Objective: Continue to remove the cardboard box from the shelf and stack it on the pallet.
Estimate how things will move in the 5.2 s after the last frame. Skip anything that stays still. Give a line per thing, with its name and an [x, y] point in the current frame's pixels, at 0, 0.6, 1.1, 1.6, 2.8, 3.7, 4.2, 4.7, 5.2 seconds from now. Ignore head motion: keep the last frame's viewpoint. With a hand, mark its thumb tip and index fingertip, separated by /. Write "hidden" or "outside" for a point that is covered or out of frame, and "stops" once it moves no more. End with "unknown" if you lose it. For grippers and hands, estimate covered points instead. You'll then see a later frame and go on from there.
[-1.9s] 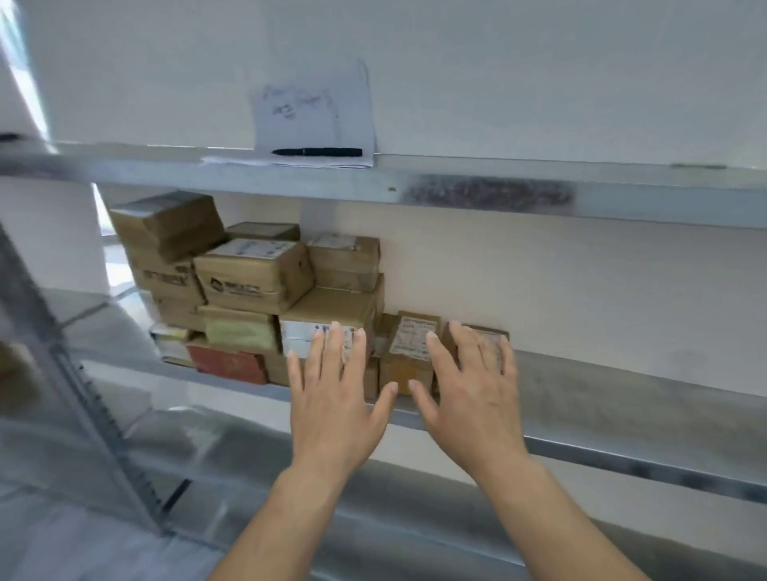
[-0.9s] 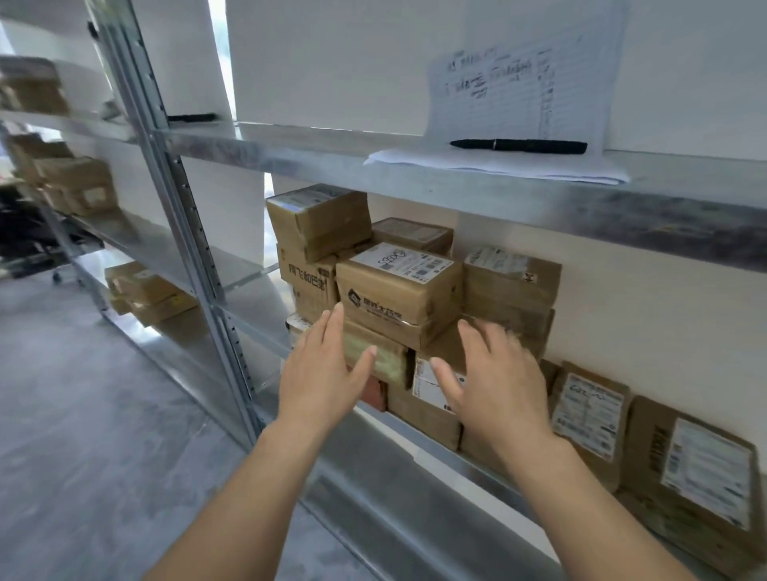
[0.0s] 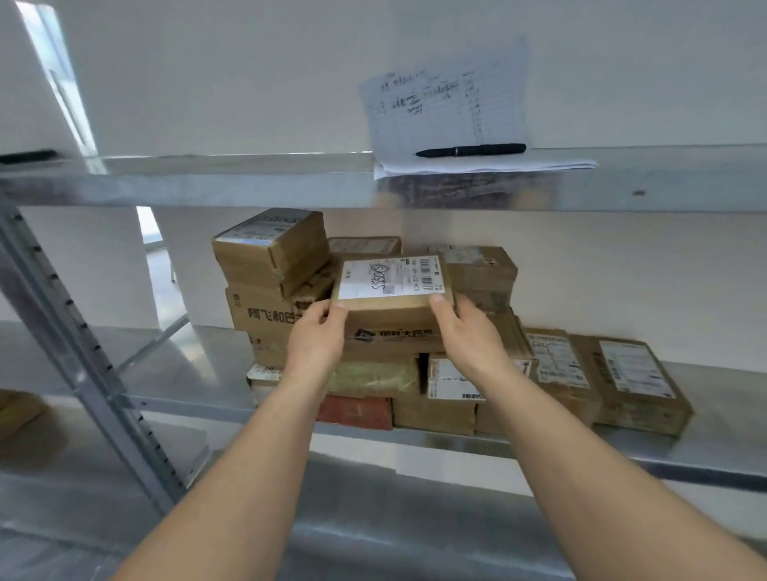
cardboard box with black logo and large white label: [392, 302] [522, 348] outside outside hidden hidden hidden hidden hidden
left hand: [339, 297]/[338, 296] [456, 386]/[448, 342] outside outside unknown
right hand: [434, 290]/[440, 289] [586, 407]/[600, 349] outside unknown

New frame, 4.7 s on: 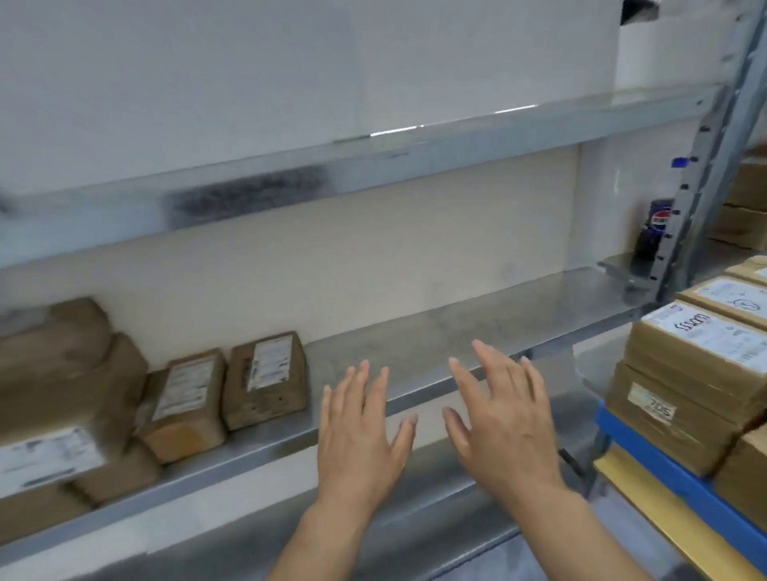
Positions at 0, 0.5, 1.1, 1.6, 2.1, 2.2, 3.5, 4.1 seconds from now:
small cardboard box with 2-4 sticker: [48, 341] [48, 341] [48, 341] [37, 340] [49, 319] [61, 325] [633, 425] outside
left hand: [409, 418]/[382, 387] [146, 433]/[131, 403] outside outside outside [2, 354]/outside [571, 446]/[567, 378] outside
right hand: [452, 420]/[460, 367] [185, 402]/[214, 362] [17, 349]/[72, 308] [48, 322]/[73, 329] [67, 319]/[85, 298] [82, 330]/[93, 303] [671, 487]/[743, 444] outside

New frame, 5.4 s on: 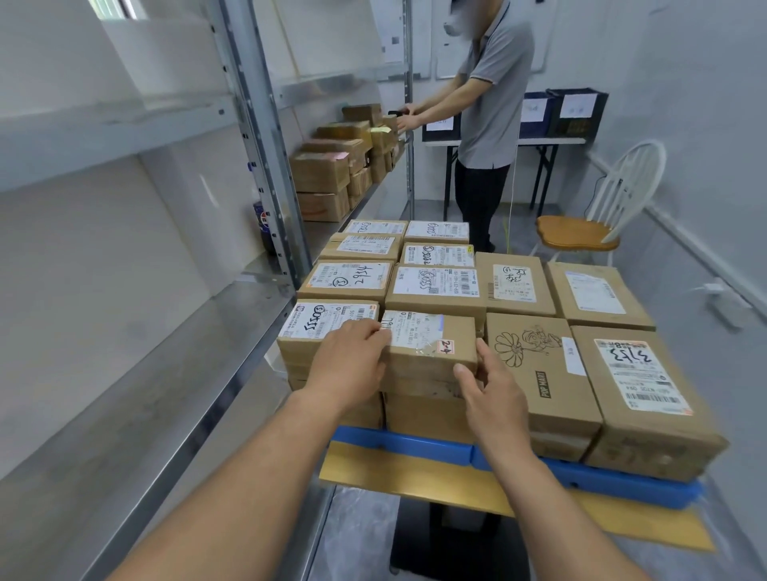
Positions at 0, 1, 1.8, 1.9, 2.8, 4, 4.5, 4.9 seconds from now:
plain-topped cardboard box with side label: hidden hidden hidden hidden hidden outside [414, 359] [492, 209]
left hand: [384, 354]/[389, 330] [366, 469]/[349, 436] unknown
right hand: [458, 363]/[477, 334] [418, 477]/[424, 434] unknown

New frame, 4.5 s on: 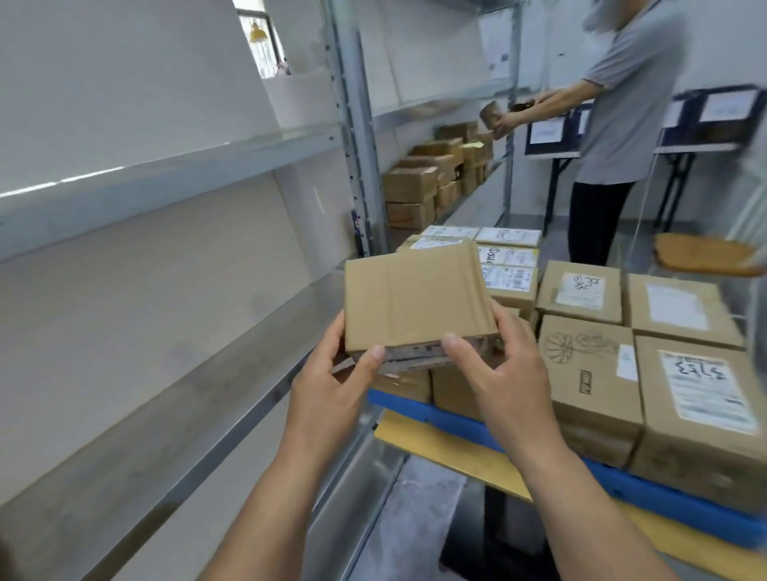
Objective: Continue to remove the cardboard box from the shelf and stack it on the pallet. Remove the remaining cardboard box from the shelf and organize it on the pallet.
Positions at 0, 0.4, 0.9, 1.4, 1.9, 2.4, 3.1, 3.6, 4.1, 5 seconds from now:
plain-topped cardboard box with side label: [419, 305] [515, 211] [594, 197] [589, 234] [580, 246] [580, 243] [581, 250] stops
left hand: [381, 349]/[362, 300] [471, 222]/[477, 197] [552, 195]/[556, 194] [557, 231]/[553, 236] [548, 240]/[537, 247] [551, 237]/[547, 225] [451, 274]/[428, 267] [301, 361]/[252, 346] outside unknown
right hand: [445, 333]/[474, 290] [538, 232]/[567, 211] [622, 201]/[637, 194] [614, 237]/[620, 231] [604, 248]/[613, 243] [605, 243]/[629, 234] [480, 260]/[472, 246] [328, 345]/[324, 298] outside outside

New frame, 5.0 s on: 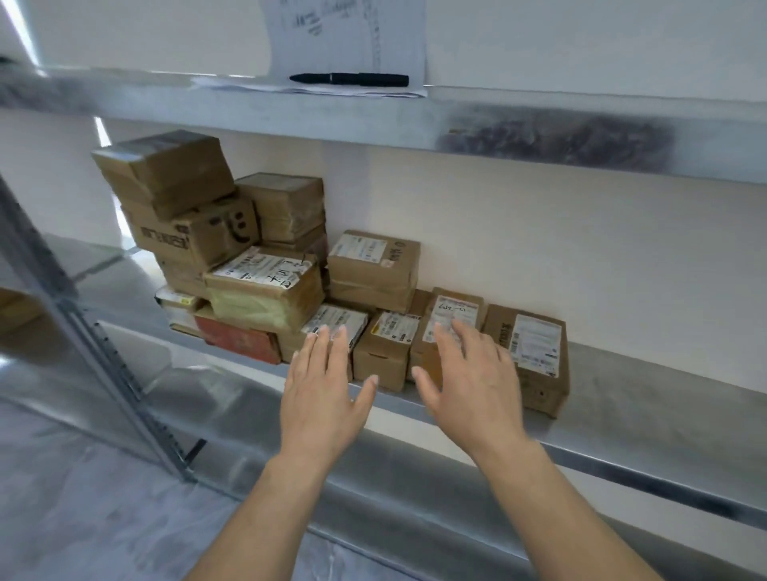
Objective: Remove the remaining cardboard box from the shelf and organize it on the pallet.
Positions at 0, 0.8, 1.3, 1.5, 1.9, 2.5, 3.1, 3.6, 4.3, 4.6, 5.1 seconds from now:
cardboard box marked 3644: [374, 270] [381, 264] [388, 252] [402, 261] [447, 300] [669, 383] outside hidden hidden hidden hidden
left hand: [374, 366]/[337, 313] [352, 254]/[330, 252] [354, 261]/[356, 245] [370, 290]/[368, 254] [410, 332]/[413, 282] [582, 405]/[590, 331] outside unknown
right hand: [418, 389]/[442, 347] [409, 258]/[410, 275] [401, 273]/[418, 255] [416, 296]/[444, 264] [456, 346]/[515, 307] [677, 453]/outside unknown

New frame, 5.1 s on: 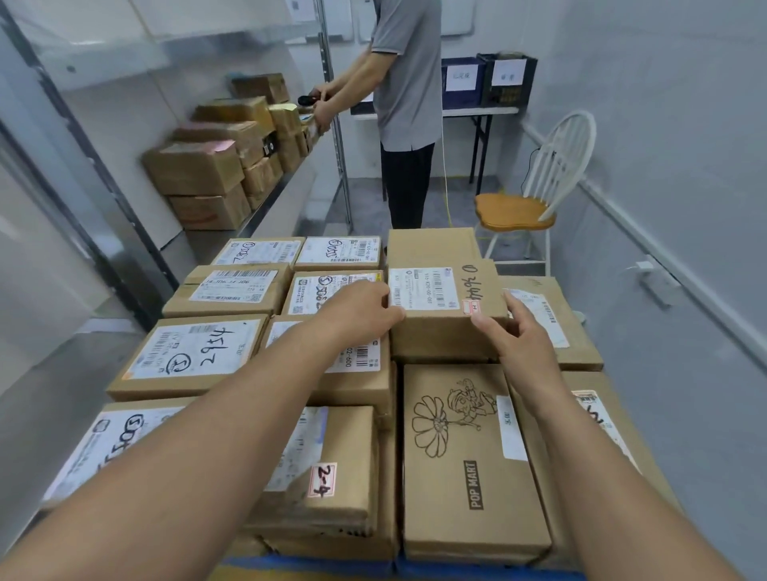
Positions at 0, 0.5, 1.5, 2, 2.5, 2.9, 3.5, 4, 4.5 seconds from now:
cardboard box marked 3644: [446, 307] [444, 310] [439, 412] hidden hidden hidden hidden hidden hidden
left hand: [404, 307]/[392, 316] [399, 310]/[388, 320] outside unknown
right hand: [474, 310]/[496, 284] [469, 312]/[490, 284] outside unknown

